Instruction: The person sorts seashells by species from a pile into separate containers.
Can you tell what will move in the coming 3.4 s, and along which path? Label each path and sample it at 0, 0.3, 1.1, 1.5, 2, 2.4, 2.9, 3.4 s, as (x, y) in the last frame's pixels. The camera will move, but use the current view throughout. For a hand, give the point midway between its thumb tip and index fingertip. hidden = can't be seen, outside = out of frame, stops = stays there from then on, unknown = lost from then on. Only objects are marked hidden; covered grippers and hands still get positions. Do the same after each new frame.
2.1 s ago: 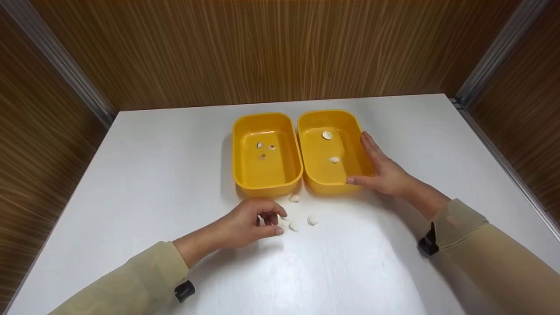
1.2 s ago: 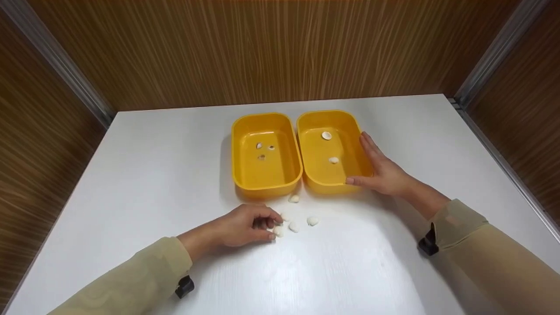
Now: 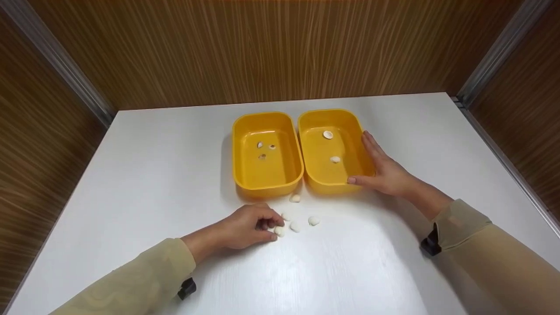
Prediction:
white clam shell: (279, 231) (279, 232) (278, 232) (277, 231) (277, 220) (284, 196) (297, 154) (313, 134)
left hand: (284, 231) (283, 231) (282, 231) (281, 231) (283, 221) (289, 197) (304, 157) (319, 134)

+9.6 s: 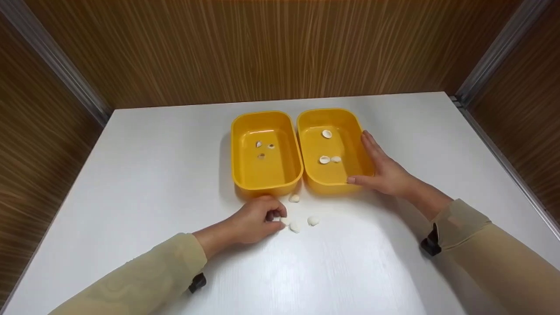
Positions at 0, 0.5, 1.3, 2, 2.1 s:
white clam shell: (285, 220) (284, 219) (286, 220) (309, 163) (313, 154)
left hand: (289, 220) (287, 219) (292, 220) (316, 164) (319, 157)

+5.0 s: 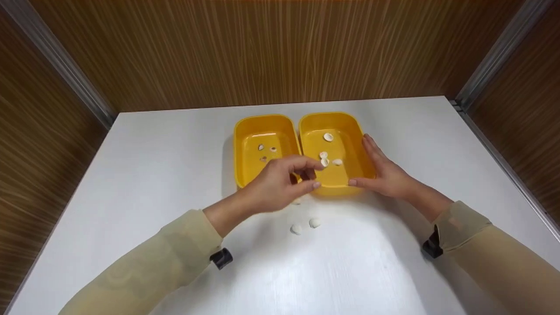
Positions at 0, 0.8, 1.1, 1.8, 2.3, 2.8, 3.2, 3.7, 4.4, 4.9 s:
white clam shell: (296, 228) (296, 228) (296, 228) (296, 228) (296, 229) (295, 229) (294, 228) (299, 223) (313, 159) (323, 130)

